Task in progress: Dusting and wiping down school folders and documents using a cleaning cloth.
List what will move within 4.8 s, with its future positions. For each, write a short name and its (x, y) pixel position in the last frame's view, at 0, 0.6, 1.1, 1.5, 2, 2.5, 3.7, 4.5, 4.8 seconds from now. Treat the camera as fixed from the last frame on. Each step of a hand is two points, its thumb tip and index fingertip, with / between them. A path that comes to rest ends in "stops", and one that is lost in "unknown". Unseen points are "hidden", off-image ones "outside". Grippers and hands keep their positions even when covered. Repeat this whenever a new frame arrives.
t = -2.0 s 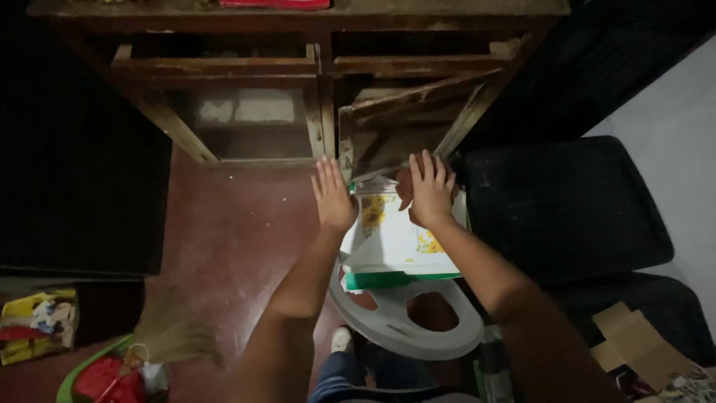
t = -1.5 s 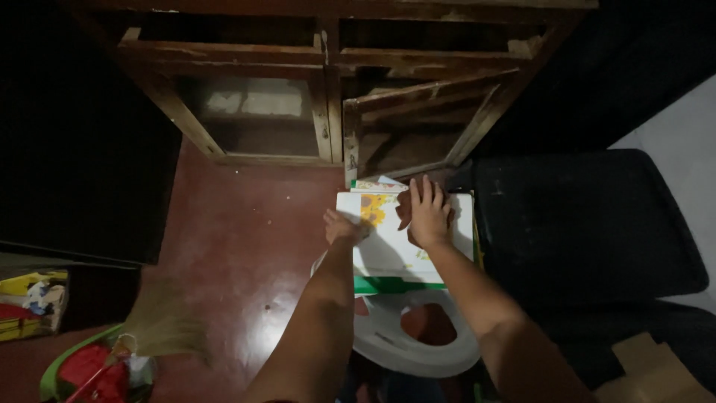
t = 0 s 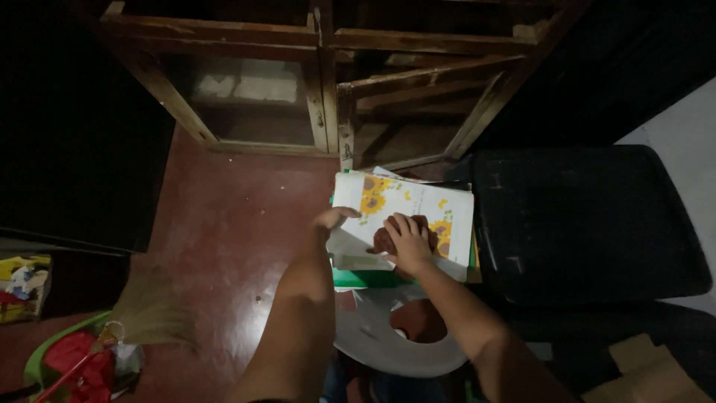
stack of white folders with sunflower cover: (403, 224) (395, 228) (333, 224) (329, 222) (331, 246) (324, 255) (330, 264) (329, 259) (328, 255)
brown cleaning cloth: (398, 237) (409, 244) (375, 245) (382, 233) (379, 228) (372, 232) (341, 207) (321, 254) (304, 310)
left hand: (354, 212)/(355, 214) (377, 231)/(364, 233) (318, 254)/(302, 241) (286, 309)/(263, 257) (309, 295)/(301, 270) (305, 299)/(296, 278) (306, 304)/(297, 280) (290, 283)/(291, 271) (285, 268)/(288, 273)
right hand: (385, 255)/(385, 223) (409, 236)/(419, 230) (366, 222)/(364, 230) (357, 227)/(367, 223) (364, 234)/(382, 209) (360, 239)/(400, 210) (338, 206)/(343, 184) (319, 281)/(324, 239) (320, 349)/(296, 306)

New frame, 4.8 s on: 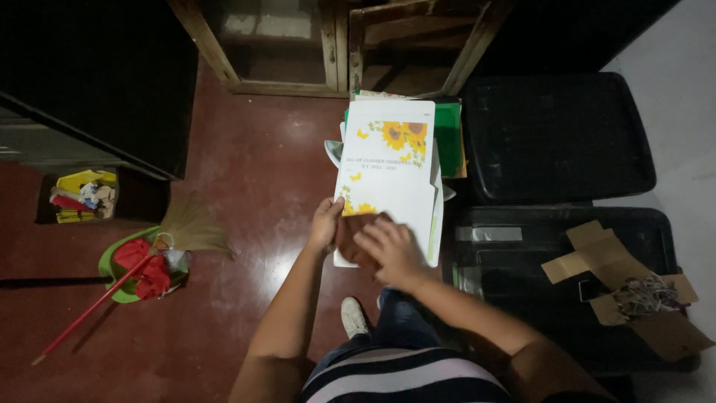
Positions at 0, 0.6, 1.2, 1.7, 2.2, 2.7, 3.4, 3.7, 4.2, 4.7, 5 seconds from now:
stack of white folders with sunflower cover: (387, 185) (385, 185) (383, 200) (386, 161) (383, 157) (385, 168) (379, 154) (379, 173) (393, 193) (386, 199) (378, 211)
brown cleaning cloth: (360, 237) (393, 186) (432, 175) (447, 162) (397, 159) (364, 115) (391, 186) hidden hidden hidden (440, 177)
left hand: (342, 198)/(344, 203) (340, 201)/(343, 207) (353, 207)/(350, 207) (366, 197)/(345, 168) (357, 186)/(347, 166) (358, 189)/(352, 171) (361, 186)/(366, 166) (391, 227)/(383, 201) (345, 206)/(336, 208) (349, 229)/(342, 208) (351, 236)/(343, 216)
right hand: (375, 273)/(355, 233) (395, 200)/(404, 172) (419, 179)/(440, 173) (428, 158)/(440, 158) (381, 165)/(411, 131) (371, 129)/(373, 110) (372, 140)/(402, 137) (406, 181)/(424, 171) (442, 196)/(433, 182) (434, 190)/(424, 174) (420, 180)/(428, 171)

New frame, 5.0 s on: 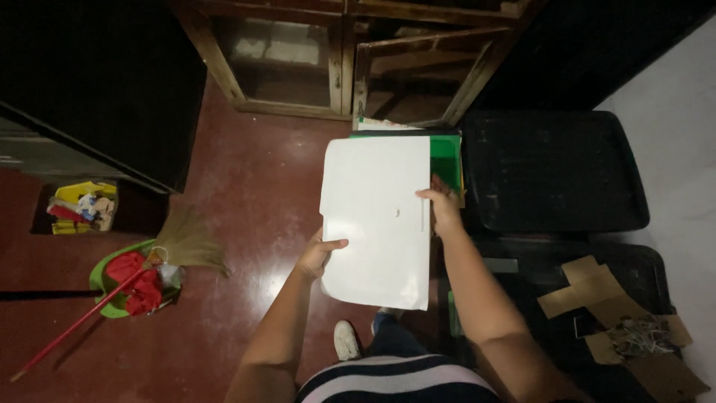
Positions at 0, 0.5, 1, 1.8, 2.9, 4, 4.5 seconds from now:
brown cleaning cloth: (437, 190) (418, 185) (380, 196) (404, 146) (354, 269) (405, 157) (375, 245)
left hand: (349, 246)/(342, 226) (347, 235)/(329, 212) (345, 232)/(326, 211) (345, 234)/(324, 213) (333, 219)/(327, 216) (326, 225)/(321, 220) (329, 226)/(329, 222)
right hand: (418, 193)/(426, 184) (421, 172)/(443, 163) (379, 210)/(385, 187) (388, 155)/(402, 135) (351, 303)/(334, 277) (397, 155)/(407, 145) (361, 274)/(352, 255)

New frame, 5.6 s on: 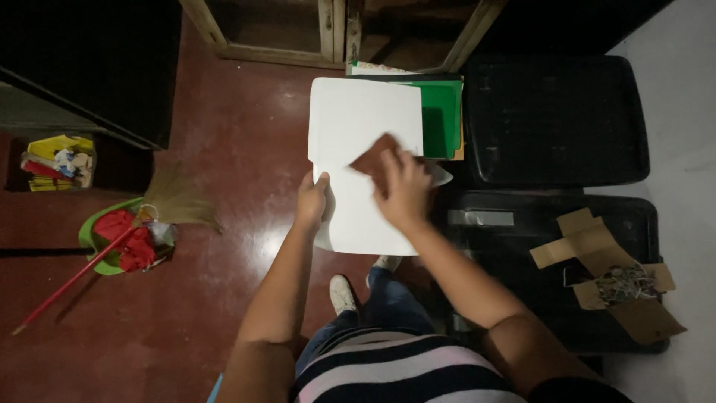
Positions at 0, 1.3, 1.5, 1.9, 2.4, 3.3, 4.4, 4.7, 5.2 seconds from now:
stack of white folders with sunflower cover: (367, 166) (371, 175) (369, 167) (370, 167) (370, 164) (365, 166) (374, 177) (370, 169) (381, 128)
brown cleaning cloth: (384, 163) (384, 155) (375, 180) (418, 124) (364, 220) (388, 149) (377, 159) (374, 150) hidden
left hand: (326, 173)/(321, 171) (324, 177)/(321, 173) (326, 176)/(324, 171) (325, 173)/(323, 171) (330, 172)/(323, 172) (337, 176)/(324, 180) (352, 193)/(343, 176) (369, 174)/(361, 165) (388, 174)/(379, 142)
right hand: (375, 187)/(383, 151) (371, 182)/(365, 157) (364, 204)/(356, 182) (412, 143)/(420, 124) (356, 258)/(339, 240) (381, 177)/(386, 146) (370, 182)/(371, 157) (360, 170)/(379, 140) (374, 122)/(395, 127)

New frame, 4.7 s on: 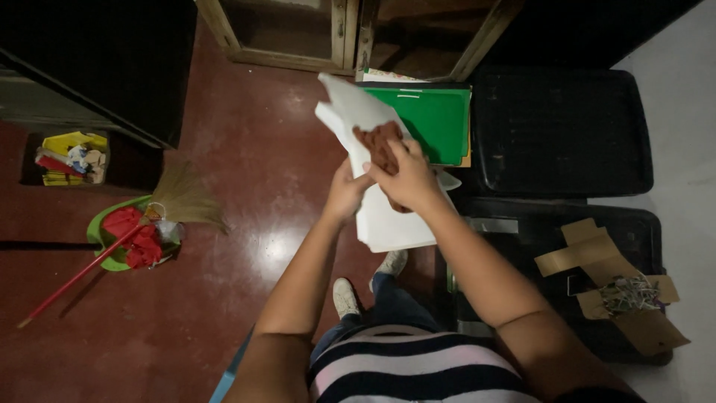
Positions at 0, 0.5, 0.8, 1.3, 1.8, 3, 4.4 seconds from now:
stack of white folders with sunflower cover: (378, 168) (390, 129) (388, 146) (401, 141) (370, 106) (317, 35) outside
brown cleaning cloth: (383, 151) hidden hidden hidden (445, 137) (415, 76) outside
left hand: (377, 172)/(370, 163) (395, 173)/(388, 142) (419, 198)/(403, 159) (352, 151)/(347, 158) (328, 129)/(315, 135) (283, 76)/(266, 45) outside
right hand: (369, 169)/(388, 142) (384, 121)/(404, 129) (407, 144)/(421, 141) (455, 149)/(444, 133) (409, 165)/(424, 136) (374, 105)/(396, 74) outside

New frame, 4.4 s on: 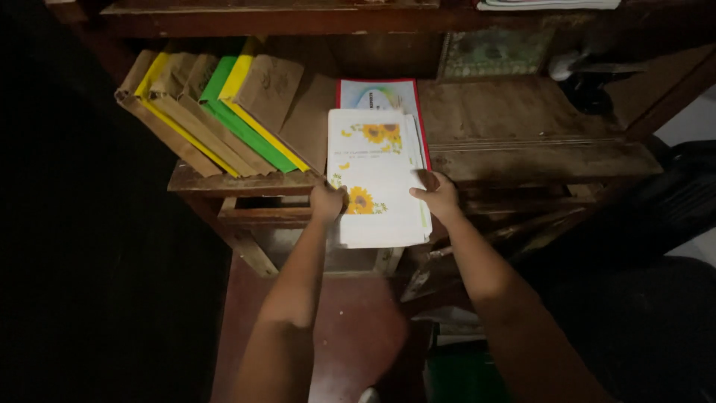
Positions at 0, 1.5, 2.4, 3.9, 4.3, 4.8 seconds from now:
stack of white folders with sunflower cover: (378, 177) (374, 136) (360, 117) (365, 266) stops
brown cleaning cloth: (426, 180) (421, 182) (406, 172) (440, 251) (468, 296) (496, 338)
left hand: (350, 189)/(334, 183) (362, 181)/(349, 156) (350, 203)/(358, 171) (375, 279)/(377, 237) (395, 329)/(397, 287) (416, 373)/(408, 324)
right hand: (402, 191)/(419, 174) (399, 195)/(394, 174) (392, 184)/(403, 151) (430, 262)/(419, 240) (458, 310)/(445, 286) (487, 367)/(479, 330)

